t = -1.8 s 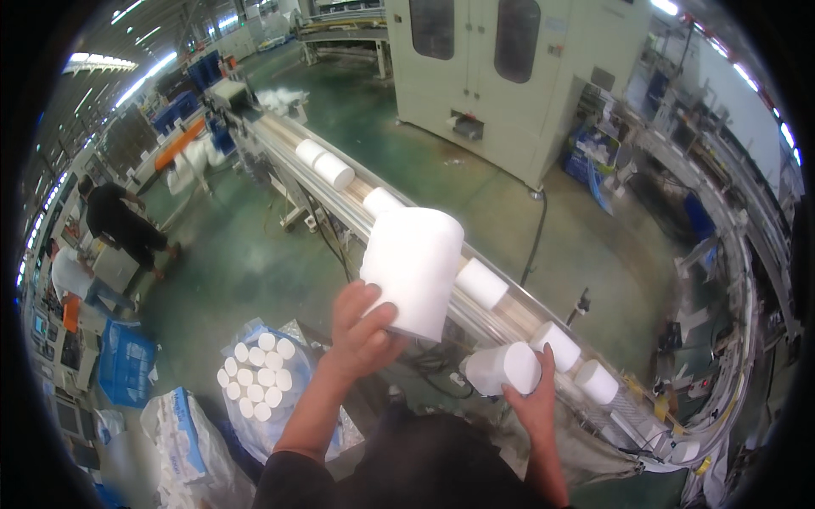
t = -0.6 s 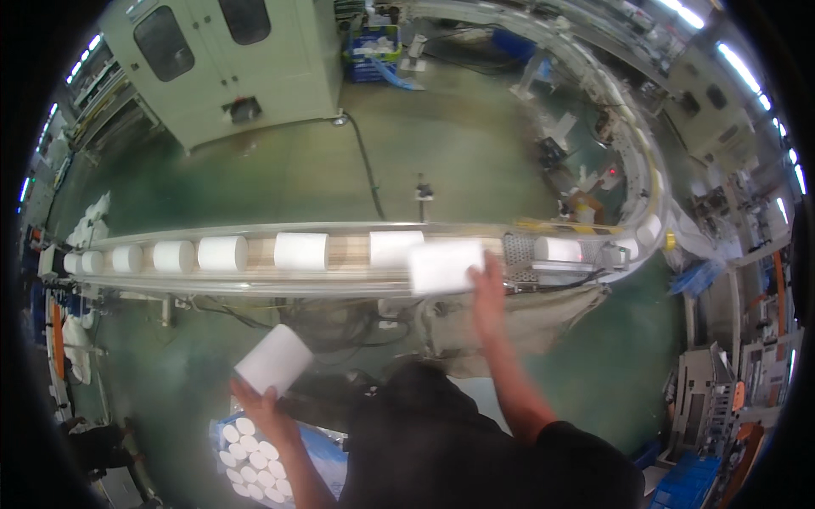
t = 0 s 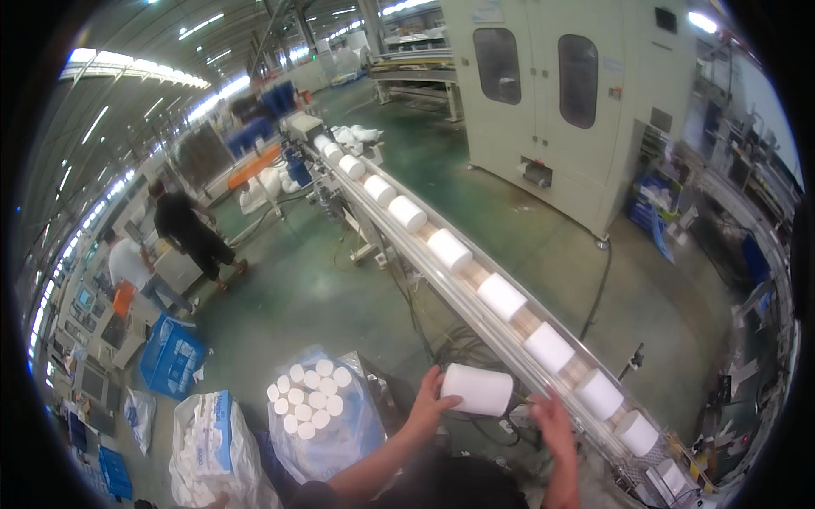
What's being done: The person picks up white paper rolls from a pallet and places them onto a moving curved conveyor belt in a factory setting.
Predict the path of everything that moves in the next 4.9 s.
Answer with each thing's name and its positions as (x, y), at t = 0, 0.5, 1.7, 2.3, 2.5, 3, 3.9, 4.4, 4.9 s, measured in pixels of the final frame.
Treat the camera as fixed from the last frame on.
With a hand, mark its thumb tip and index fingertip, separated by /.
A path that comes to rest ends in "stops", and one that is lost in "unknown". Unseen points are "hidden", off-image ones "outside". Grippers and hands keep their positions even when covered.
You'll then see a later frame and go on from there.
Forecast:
white paper roll: (478, 389) (502, 430) (644, 409) (629, 415) (637, 427) (627, 412) (702, 438) (680, 434) (590, 398)
left hand: (458, 400)/(437, 368) (480, 430)/(481, 406) (453, 403)/(457, 394) (455, 402)/(461, 397) (466, 410)/(470, 401) (458, 411)/(461, 405) (458, 410)/(462, 407) (466, 409)/(469, 405) (454, 404)/(458, 406)
right hand: (537, 409)/(550, 388) (527, 448)/(537, 429) (648, 436)/(652, 421) (634, 444)/(639, 430) (636, 452)/(640, 435) (633, 441)/(636, 421) (687, 480)/(693, 459) (671, 465)/(678, 456) (602, 413)/(614, 412)

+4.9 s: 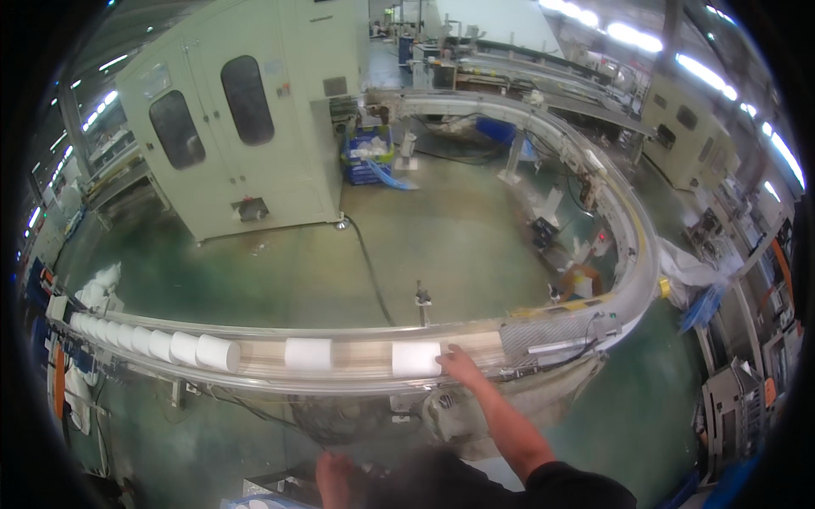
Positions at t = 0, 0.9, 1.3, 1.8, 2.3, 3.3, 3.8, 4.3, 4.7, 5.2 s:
white paper roll: (416, 359) (197, 365) (197, 365) (197, 365) (197, 365) hidden hidden hidden hidden hidden
left hand: (328, 459)/(333, 457) (353, 460)/(351, 457) (321, 469)/(320, 463) (298, 476)/(299, 470) (368, 484)/(371, 478) outside outside outside unknown
right hand: (438, 358)/(451, 346) (388, 433)/(386, 427) (356, 452)/(351, 446) (333, 468)/(332, 460) (400, 450)/(392, 445) outside outside outside outside outside

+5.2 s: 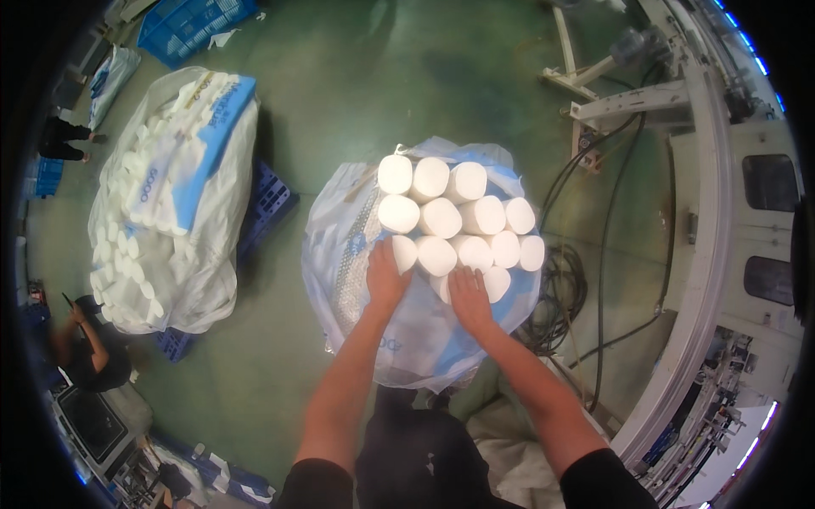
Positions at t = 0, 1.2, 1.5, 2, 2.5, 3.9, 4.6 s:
white paper roll: (400, 255) (650, 466) (661, 491) (677, 485) (692, 485) hidden hidden
white paper roll: (455, 286) (649, 478) outside outside outside outside outside
left hand: (410, 274)/(387, 239) (616, 447)/(624, 426) (645, 455)/(648, 443) (656, 436)/(655, 432) (675, 423)/(670, 418) (700, 445)/(695, 436) (700, 444)/(694, 452)
right hand: (456, 292)/(454, 273) (634, 473)/(634, 452) (644, 508)/(653, 492) (654, 508)/outside outside/(649, 508) outside outside/(637, 500)

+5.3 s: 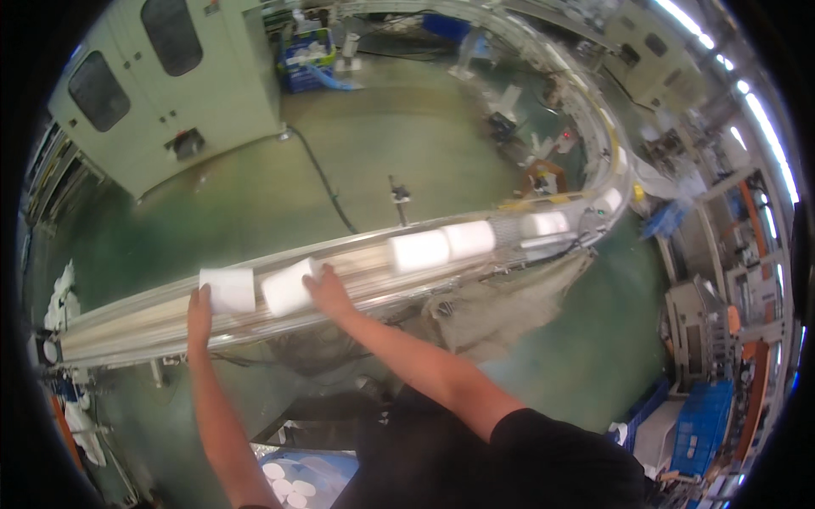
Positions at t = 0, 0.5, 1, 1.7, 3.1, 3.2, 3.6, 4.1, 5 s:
white paper roll: (228, 290) (124, 326) (124, 326) (124, 326) hidden hidden hidden hidden hidden
white paper roll: (292, 288) (175, 309) (175, 309) (175, 309) hidden hidden hidden hidden hidden
white paper roll: (307, 489) (307, 489) (307, 489) (307, 489) (307, 489) (307, 489) (306, 487) (324, 490) outside
left hand: (206, 290)/(203, 290) (208, 377)/(201, 373) (345, 422)/(340, 420) (395, 438)/(394, 436) (399, 498)/(396, 506) (381, 506)/outside (319, 499)/outside (356, 506)/outside outside
right hand: (305, 280)/(325, 262) (418, 388)/(420, 373) (462, 381)/(465, 377) (494, 364)/(494, 362) (359, 436)/(344, 420) (339, 463)/(315, 442) (322, 489)/(293, 473) (332, 483)/(314, 467) outside/(344, 508)

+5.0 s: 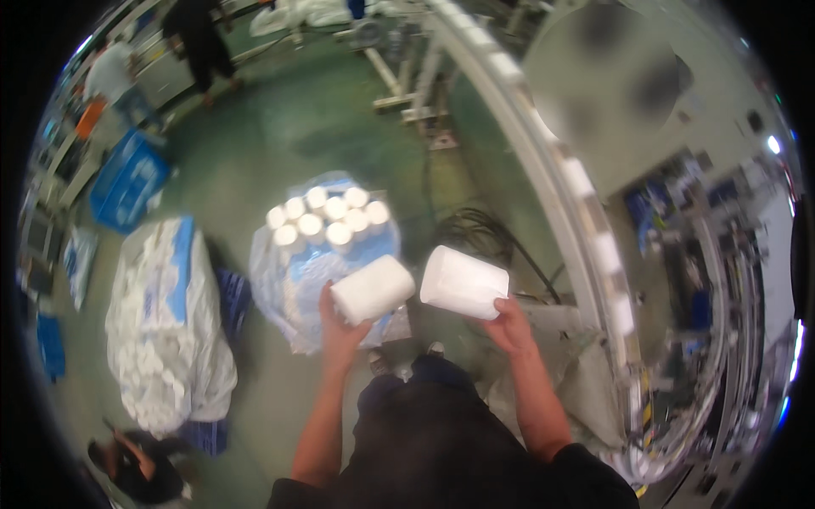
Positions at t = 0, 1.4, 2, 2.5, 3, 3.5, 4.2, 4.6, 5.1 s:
white paper roll: (372, 289) (549, 246) (556, 228) (564, 230) (558, 227) (604, 223) (604, 230) (630, 216) (636, 208)
white paper roll: (465, 282) (607, 283) (638, 286) (644, 283) (654, 264) (640, 271) (639, 278) stops
left hand: (371, 323)/(331, 283) (534, 234)/(539, 238) (548, 223)/(554, 227) (566, 241)/(558, 228) (562, 235)/(556, 224) (596, 212)/(580, 197) (596, 208)/(591, 195) (604, 236)/(620, 185) (604, 229)/(634, 183)
right hand: (497, 302)/(484, 271) (600, 310)/(600, 299) (635, 318)/(619, 290) (644, 311)/(630, 285) (642, 287)/(668, 273) (630, 299)/(652, 285) (630, 305)/(652, 289) (636, 311)/(654, 299) (634, 312)/(650, 299)

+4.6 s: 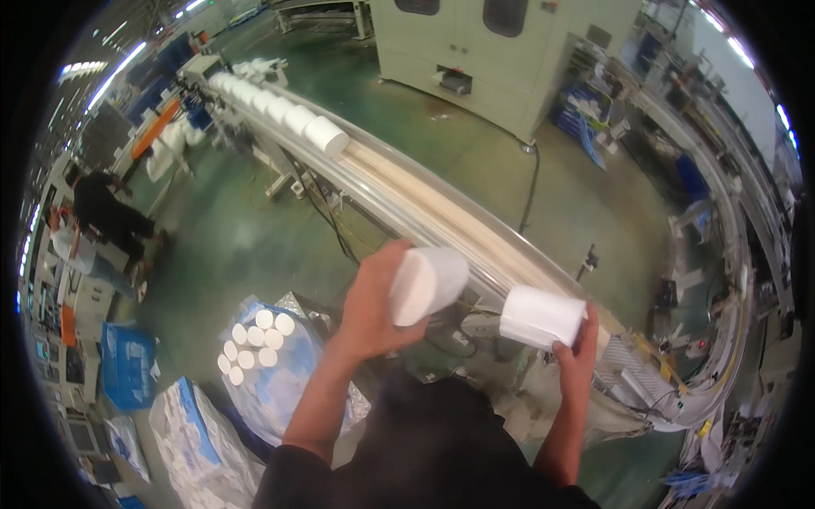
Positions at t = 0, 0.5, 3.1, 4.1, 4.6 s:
white paper roll: (427, 284) (417, 278) (347, 172) (347, 172) hidden
white paper roll: (542, 318) (536, 321) (395, 198) (395, 198) hidden
left hand: (420, 314)/(393, 240) (410, 309)/(398, 236) (372, 416)/(361, 422) (353, 464)/(349, 464) (321, 436)/(308, 438)
right hand: (555, 346)/(589, 303) (553, 346)/(584, 304) (468, 357)/(463, 342) (394, 415)/(392, 401) (328, 367)/(323, 343)

